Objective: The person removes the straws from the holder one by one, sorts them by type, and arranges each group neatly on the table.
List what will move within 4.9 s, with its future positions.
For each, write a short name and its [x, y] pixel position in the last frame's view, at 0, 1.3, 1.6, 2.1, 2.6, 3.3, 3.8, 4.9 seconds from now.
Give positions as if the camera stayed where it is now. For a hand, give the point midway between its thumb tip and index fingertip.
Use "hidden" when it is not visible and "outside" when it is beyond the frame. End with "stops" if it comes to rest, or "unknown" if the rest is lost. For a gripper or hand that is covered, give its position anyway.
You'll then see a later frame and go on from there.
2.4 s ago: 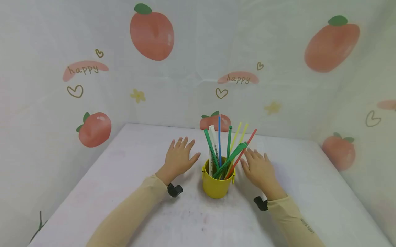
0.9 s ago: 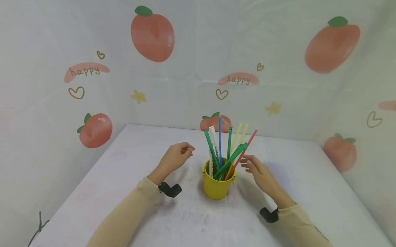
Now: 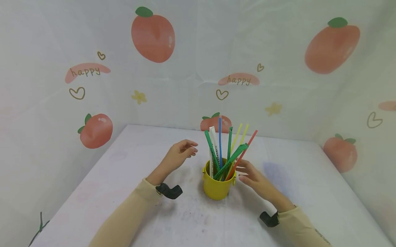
white paper-wrapped straw: [212, 158] [212, 158] [212, 158] [212, 158] [212, 158] [212, 159] [211, 158] [208, 148]
left hand: [194, 148] [204, 151] [206, 152] [208, 154] [210, 156] [210, 156] [211, 157] [206, 144]
right hand: [235, 170] [227, 176] stops

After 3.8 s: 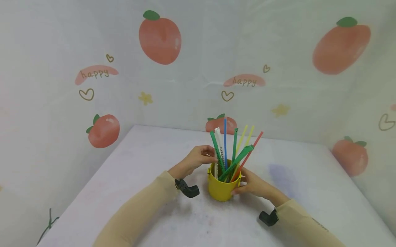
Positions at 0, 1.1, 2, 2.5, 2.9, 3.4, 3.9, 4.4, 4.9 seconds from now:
white paper-wrapped straw: [216, 159] [213, 149] [190, 126] [190, 141] [191, 154] [195, 167] [195, 174] stops
left hand: [216, 158] [211, 145] [186, 118] [187, 132] [189, 144] [194, 159] [195, 166] stops

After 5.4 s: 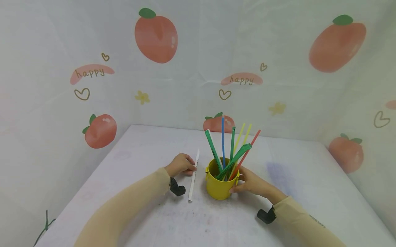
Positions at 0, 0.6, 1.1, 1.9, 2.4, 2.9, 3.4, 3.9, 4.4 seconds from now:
left hand: [193, 169] [193, 169] [192, 169] [194, 153] [200, 145] [205, 147] [208, 149] [211, 152] [213, 153]

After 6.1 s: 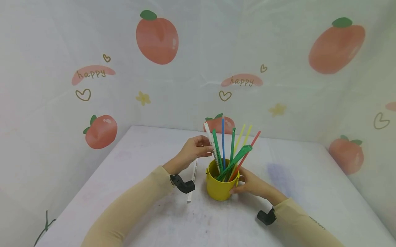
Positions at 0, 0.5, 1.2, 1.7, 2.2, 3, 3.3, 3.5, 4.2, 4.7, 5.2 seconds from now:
white paper-wrapped straw: [213, 151] [208, 143] [192, 125] [188, 144] [186, 160] [188, 174] stops
left hand: [211, 147] [203, 135] [185, 116] [184, 130] [184, 146] [188, 162] stops

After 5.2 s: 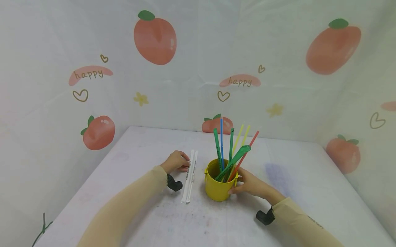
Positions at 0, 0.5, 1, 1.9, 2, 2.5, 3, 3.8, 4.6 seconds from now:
green paper-wrapped straw: [219, 155] [219, 155] [219, 155] [219, 155] [219, 155] [219, 155] [219, 155] [218, 153] [208, 138]
left hand: [187, 165] [187, 160] [196, 144] [212, 143] [213, 144] [216, 148] [217, 150] [217, 149] [202, 127]

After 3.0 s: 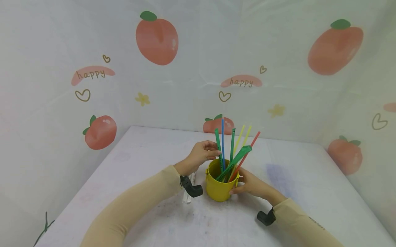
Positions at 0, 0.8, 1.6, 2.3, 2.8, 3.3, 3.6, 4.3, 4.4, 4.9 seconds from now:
green paper-wrapped straw: [220, 155] [219, 153] [209, 138] [191, 131] [189, 140] [184, 155] [184, 161] [183, 173] stops
left hand: [218, 150] [218, 149] [204, 127] [183, 116] [183, 125] [183, 139] [184, 148] [184, 160] stops

